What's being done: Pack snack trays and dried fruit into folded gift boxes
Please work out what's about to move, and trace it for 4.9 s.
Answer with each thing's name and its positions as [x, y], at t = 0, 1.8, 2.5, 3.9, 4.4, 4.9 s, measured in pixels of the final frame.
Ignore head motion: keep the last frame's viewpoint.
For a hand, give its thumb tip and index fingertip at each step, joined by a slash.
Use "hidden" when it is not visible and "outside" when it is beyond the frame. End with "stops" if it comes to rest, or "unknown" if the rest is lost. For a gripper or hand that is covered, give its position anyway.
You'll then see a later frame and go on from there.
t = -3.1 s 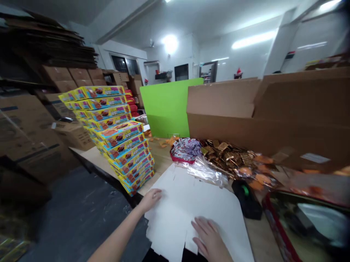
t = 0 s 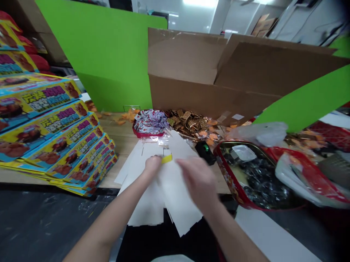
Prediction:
white and yellow folding gift box: [176, 178] [182, 172] [177, 167] [170, 178] [170, 184] [171, 182]
wrapped wooden stick: hidden hidden hidden hidden [171, 177] [180, 185]
left hand: [163, 164]/[160, 162] [166, 194]/[167, 193] [168, 189]/[168, 194] [168, 194]/[163, 176] [181, 187]/[179, 184] [194, 177]/[190, 182]
right hand: [184, 161]/[178, 156] [194, 191]/[192, 184] [178, 191]/[176, 191] unknown

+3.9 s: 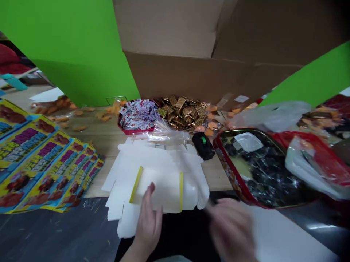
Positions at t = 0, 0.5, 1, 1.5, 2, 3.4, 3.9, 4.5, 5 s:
white and yellow folding gift box: [161, 186] [162, 192] [164, 189] [163, 189] [167, 190] [164, 186] [164, 186] [166, 192] [162, 192]
wrapped wooden stick: hidden [159, 191] [172, 196] stops
small round black cup: hidden hidden hidden hidden [184, 199] [167, 200] stops
foil tray: hidden hidden hidden hidden hidden [160, 196] [151, 192] [151, 193] [144, 206]
orange dried fruit packet: hidden hidden hidden hidden hidden [200, 125] [221, 116] [188, 217] [171, 212]
left hand: [160, 205]/[151, 186] [175, 195]/[173, 189] [191, 180]/[187, 184] [177, 209]/[178, 200] [188, 202]/[186, 191] [147, 218]/[156, 216] [150, 229]/[158, 204] [164, 226]/[167, 219] [148, 218]/[145, 204]

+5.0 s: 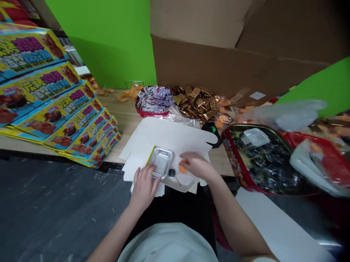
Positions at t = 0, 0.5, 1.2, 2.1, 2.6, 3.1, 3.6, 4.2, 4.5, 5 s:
white and yellow folding gift box: [172, 162] [177, 160] [175, 154] [176, 154] [177, 155] [176, 154] [174, 157] [179, 160] [179, 160] [182, 158]
foil tray: [161, 162] [165, 150] [165, 150] [165, 150] [165, 150] [165, 150] [165, 150] [165, 150] [165, 150] [171, 158]
orange dried fruit packet: [183, 167] [173, 166] stops
left hand: [159, 179]/[157, 169] [183, 193]/[182, 194] [169, 187]/[170, 182] [162, 175]/[161, 170] [167, 178]/[170, 177] [177, 170]/[181, 168] [174, 190]/[172, 186] [174, 189]/[174, 188] [178, 190]/[177, 192] [161, 154]/[169, 144]
right hand: [180, 162]/[176, 159] [198, 162]/[198, 160] [191, 162]/[186, 164] [188, 172]/[188, 167] [186, 187]/[185, 189] [181, 182]/[176, 176] [182, 182]/[179, 182] [186, 183]/[184, 186] [191, 183]/[189, 190] [191, 179]/[186, 172]

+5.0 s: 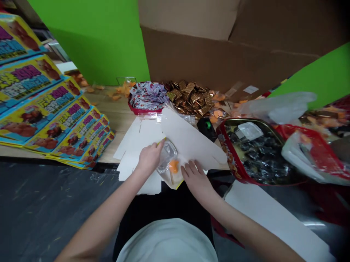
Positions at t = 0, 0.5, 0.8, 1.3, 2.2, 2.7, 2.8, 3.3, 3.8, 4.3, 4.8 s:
white and yellow folding gift box: [178, 154] [176, 152] [175, 150] [171, 151] [170, 158] [170, 154] stops
foil tray: [166, 155] [168, 153] [167, 154] [166, 154] [165, 158] [168, 146] [168, 151] [164, 158] [160, 158] stops
orange dried fruit packet: [174, 166] [170, 164] hidden hidden [181, 159] stops
gold snack packet: hidden hidden hidden hidden hidden hidden [183, 101] [237, 150] [159, 157] stops
left hand: [157, 152]/[164, 141] [156, 150]/[164, 139] [157, 150]/[164, 139] [156, 150]/[158, 138] [149, 162]/[149, 149] [138, 142]/[142, 146] [150, 158]/[156, 157] [166, 177]/[167, 161] [148, 169]/[150, 159] [142, 106]/[142, 106] [141, 99]/[142, 101]
right hand: [187, 175]/[182, 169] [171, 169]/[173, 158] [170, 166]/[174, 155] [177, 164]/[174, 158] [208, 126]/[206, 124] [178, 95]/[174, 93] [182, 94]/[181, 94] [231, 149]/[232, 140] [163, 176]/[160, 164] [186, 165]/[181, 160] [186, 162]/[182, 156]

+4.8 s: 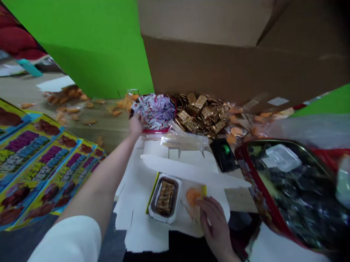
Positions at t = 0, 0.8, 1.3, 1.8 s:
white and purple sachets: hidden [143, 117] [121, 148] [212, 216]
left hand: [144, 120]/[145, 121] [144, 120]/[146, 122] [124, 160]/[118, 145] [175, 238]/[174, 215]
right hand: [203, 216]/[197, 207] [211, 222]/[204, 212] [212, 253]/[207, 231] [229, 239]/[219, 217]

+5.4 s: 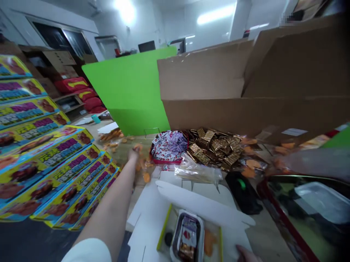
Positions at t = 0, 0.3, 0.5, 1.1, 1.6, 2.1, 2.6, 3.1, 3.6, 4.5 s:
orange dried fruit packet: [137, 148] [134, 144] [128, 147] outside outside outside outside outside outside outside
orange dried fruit packet: hidden hidden hidden hidden hidden hidden hidden [141, 180] [153, 196] [190, 242]
left hand: [140, 146]/[139, 148] [131, 143]/[135, 144] [124, 145]/[130, 144] outside/[102, 253] outside outside outside/[161, 261] [149, 181]/[147, 179] unknown

